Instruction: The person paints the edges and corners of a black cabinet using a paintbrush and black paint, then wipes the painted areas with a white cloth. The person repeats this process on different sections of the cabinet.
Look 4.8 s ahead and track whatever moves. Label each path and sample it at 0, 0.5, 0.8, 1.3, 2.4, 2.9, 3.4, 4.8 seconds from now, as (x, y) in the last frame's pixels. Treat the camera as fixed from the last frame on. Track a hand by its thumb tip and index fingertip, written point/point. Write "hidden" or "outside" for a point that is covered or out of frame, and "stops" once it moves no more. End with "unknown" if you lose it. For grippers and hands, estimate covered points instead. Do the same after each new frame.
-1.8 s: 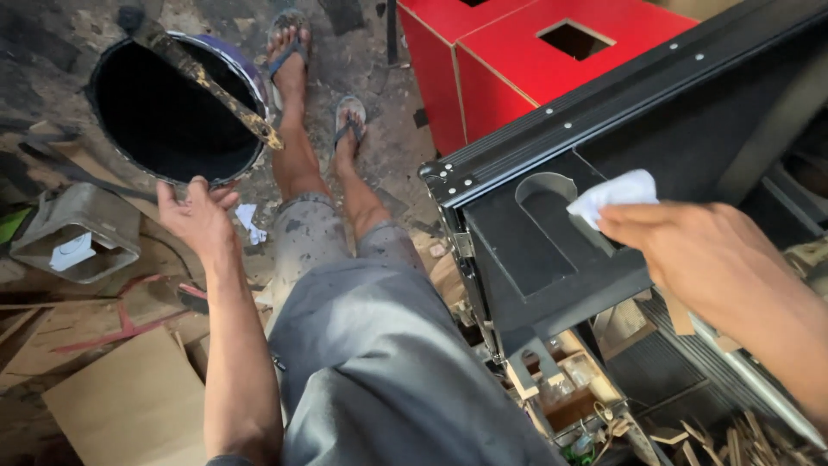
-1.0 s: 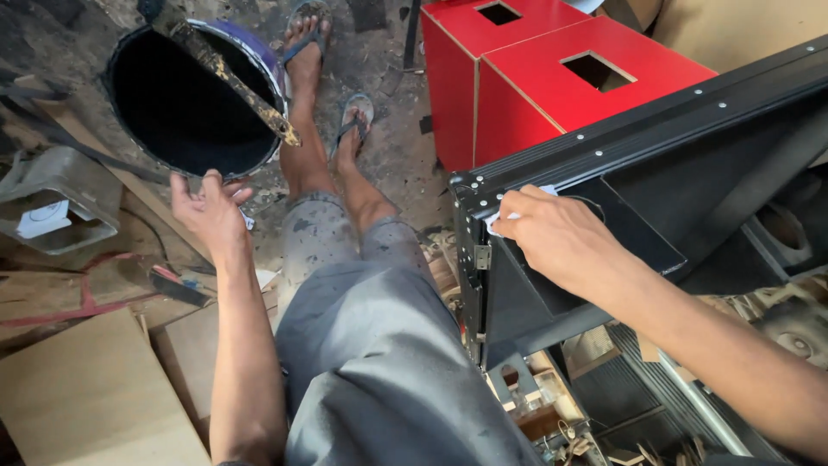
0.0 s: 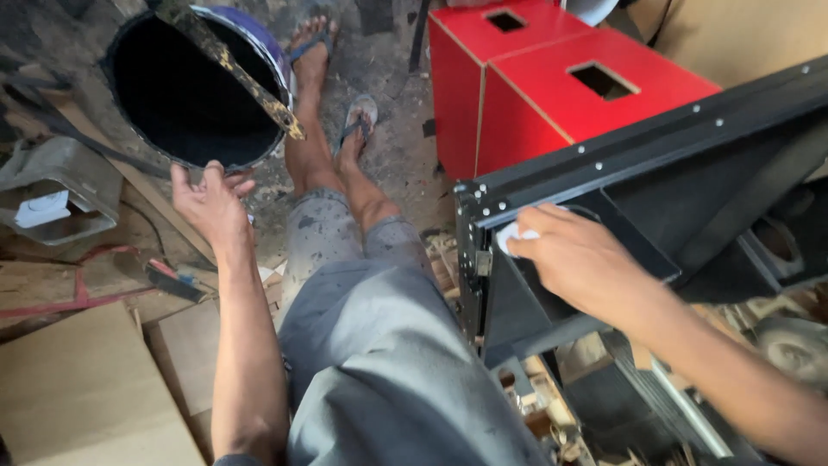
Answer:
purple can of black paint: (198, 88) (197, 91) (190, 91) (192, 90) (212, 97) (216, 100) (204, 92) (207, 130)
paint-stained paintbrush: (233, 67) (227, 67) (225, 68) (223, 70) (241, 71) (244, 76) (234, 71) (233, 101)
white cloth: (514, 237) (534, 259) (556, 287) (561, 217) (619, 193) (658, 237) (649, 222) (613, 285)
left hand: (218, 170)/(189, 156) (213, 171)/(186, 161) (206, 167)/(196, 161) (209, 168)/(181, 156) (225, 170)/(216, 172) (227, 175)/(212, 179) (220, 172)/(210, 179) (216, 203)/(201, 202)
right hand: (529, 260)/(520, 266) (559, 280)/(533, 283) (597, 308)/(544, 298) (579, 237)/(548, 232) (657, 205)/(606, 201) (674, 243)/(662, 248) (699, 251)/(629, 237) (650, 312)/(592, 294)

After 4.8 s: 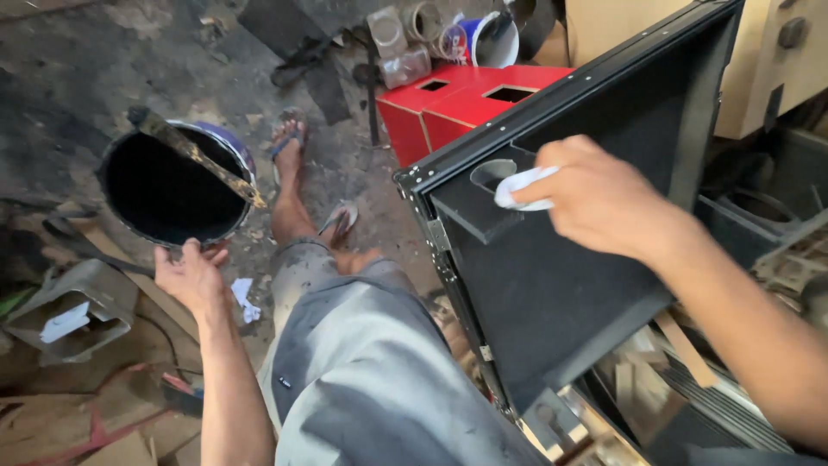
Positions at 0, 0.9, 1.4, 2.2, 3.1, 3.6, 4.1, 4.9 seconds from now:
purple can of black paint: (177, 183) (166, 367) (317, 391) (422, 444) (364, 370) (331, 338) (339, 335) (311, 341)
paint-stained paintbrush: (197, 157) (190, 339) (341, 385) (451, 442) (521, 418) (512, 398) (521, 398) (522, 379)
white cloth: (523, 189) (419, 378) outside hidden (529, 444) hidden hidden hidden
left hand: (191, 245)/(178, 246) (166, 415)/(163, 415) (284, 435)/(277, 410) outside/(395, 462) (344, 411)/(339, 394) (310, 382)/(310, 382) (319, 376)/(322, 374) (297, 386)/(295, 373)
right hand: (561, 200)/(512, 206) (430, 371)/(425, 365) (415, 463)/(430, 450) (437, 463)/(447, 461) (521, 436)/(522, 422) (518, 418)/(520, 406) (527, 408)/(533, 428) (530, 392)/(529, 391)

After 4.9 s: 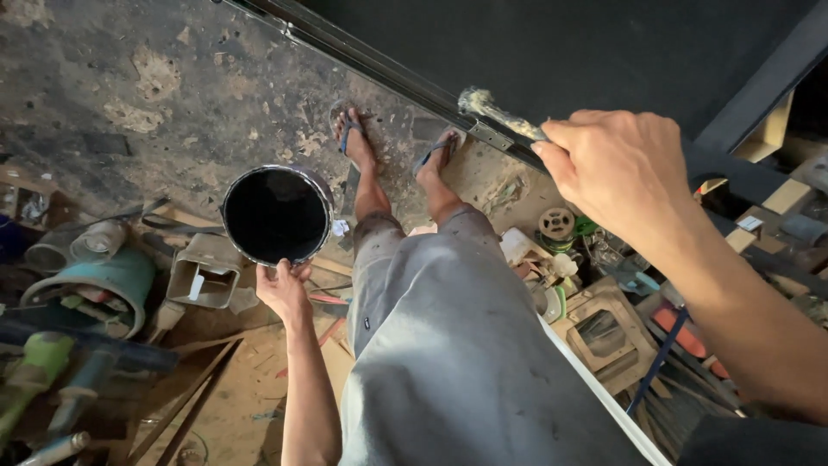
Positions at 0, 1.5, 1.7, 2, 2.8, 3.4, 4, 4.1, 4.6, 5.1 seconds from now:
purple can of black paint: (277, 215) (299, 201) (296, 200) (297, 205) (311, 242) (177, 207) outside outside outside outside
paint-stained paintbrush: (521, 127) (562, 172) (598, 195) (488, 223) (355, 242) (185, 167) outside outside outside outside
white cloth: hidden hidden hidden (543, 247) (518, 209) (502, 184) (495, 167) (493, 165) (475, 172) (477, 159)
left hand: (285, 264)/(278, 252) (298, 251)/(296, 250) (292, 249)/(287, 241) (289, 256)/(287, 245) (329, 303)/(309, 287) (191, 273)/(184, 270) (28, 213)/outside (3, 205)/outside outside outside
right hand: (543, 141)/(552, 142) (584, 185)/(601, 204) (612, 209)/(617, 225) (511, 245)/(521, 238) (371, 263)/(394, 252) (496, 177)/(506, 172) (505, 158)/(512, 149) (500, 159)/(511, 149) (476, 161)/(490, 157) (475, 153)/(487, 146)

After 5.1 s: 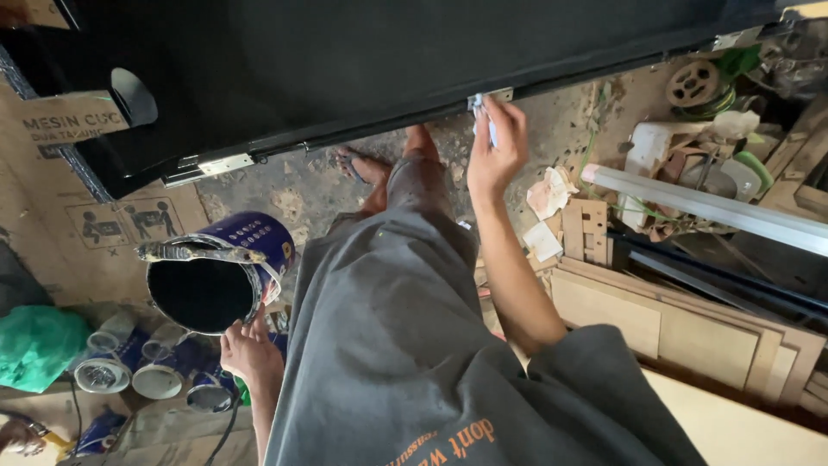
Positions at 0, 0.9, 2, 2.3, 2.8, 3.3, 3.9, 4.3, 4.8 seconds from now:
purple can of black paint: (215, 276) (217, 279) (285, 293) (376, 328) (464, 357) (445, 389) (500, 308) (529, 243) (511, 199)
paint-stained paintbrush: (201, 254) (203, 255) (298, 256) (379, 293) (483, 328) (464, 364) (519, 279) (606, 223) (568, 171)
white cloth: (484, 116) (521, 109) (447, 182) (470, 129) (483, 136) (508, 201) (626, 124) outside outside
left hand: (239, 323)/(240, 320) (242, 325)/(244, 325) (314, 332)/(321, 329) (404, 355)/(402, 348) (478, 382)/(475, 375) (463, 417)/(463, 411) (511, 349)/(498, 338) (549, 280)/(533, 273) (521, 252)/(506, 241)
right hand: (480, 113)/(483, 102) (524, 101)/(527, 95) (431, 189)/(422, 174) (476, 176)/(469, 167) (490, 196)/(489, 196) (536, 284)/(517, 265) (767, 181)/(752, 159) (647, 238)/(636, 223) (584, 206)/(597, 190)

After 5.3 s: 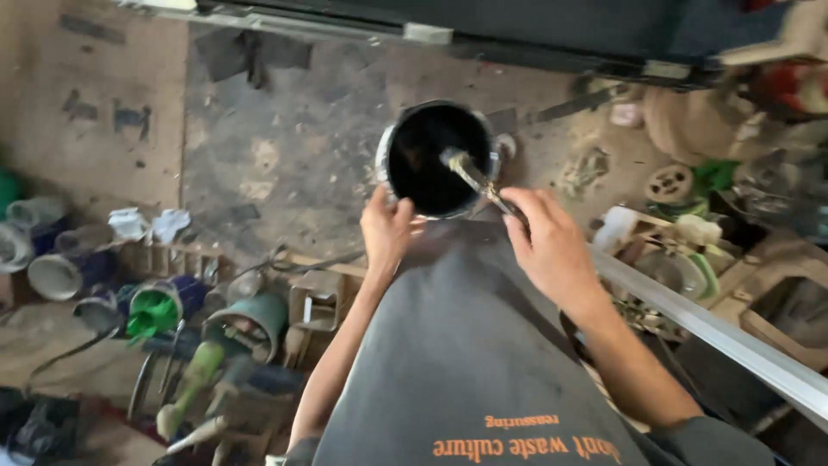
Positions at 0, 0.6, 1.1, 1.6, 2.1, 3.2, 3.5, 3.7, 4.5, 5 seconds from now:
purple can of black paint: (437, 159) (444, 177) (436, 166) (398, 169) (489, 212) (490, 198) (509, 182) (513, 188) (512, 199) (514, 199)
paint-stained paintbrush: (481, 185) (435, 182) (498, 202) outside outside outside outside outside outside outside
left hand: (405, 202)/(401, 186) (407, 221)/(396, 187) (400, 205)/(397, 184) (383, 218)/(386, 208) (509, 249)/(511, 251) (519, 232)/(517, 234) (533, 217)/(540, 227) (541, 223)/(546, 226) (544, 233)/(549, 236) (545, 233)/(550, 236)
right hand: (507, 212)/(503, 192) (426, 199)/(435, 201) (525, 227)/(522, 215) outside outside outside outside outside outside outside

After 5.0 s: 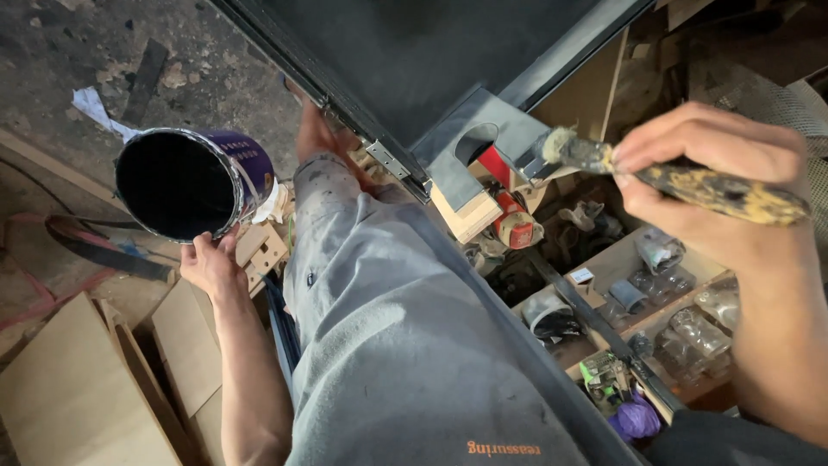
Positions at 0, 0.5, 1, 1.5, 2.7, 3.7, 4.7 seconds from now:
purple can of black paint: (190, 183) (188, 186) (192, 186) (194, 187) (193, 192) (191, 208) (192, 211)
paint-stained paintbrush: (662, 177) (615, 189) (639, 184) (686, 143) (641, 257) (627, 287) (598, 285)
left hand: (207, 242)/(207, 250) (205, 243)/(206, 250) (209, 241)/(204, 255) (211, 242)/(208, 251) (209, 246)/(209, 250) (199, 256)/(201, 257) (198, 258)/(197, 262)
right hand: (610, 181)/(616, 171) (584, 196)/(580, 189) (590, 183)/(592, 185) (637, 148)/(639, 143) (620, 232)/(637, 235) (611, 274)/(612, 284) (592, 282)/(590, 288)

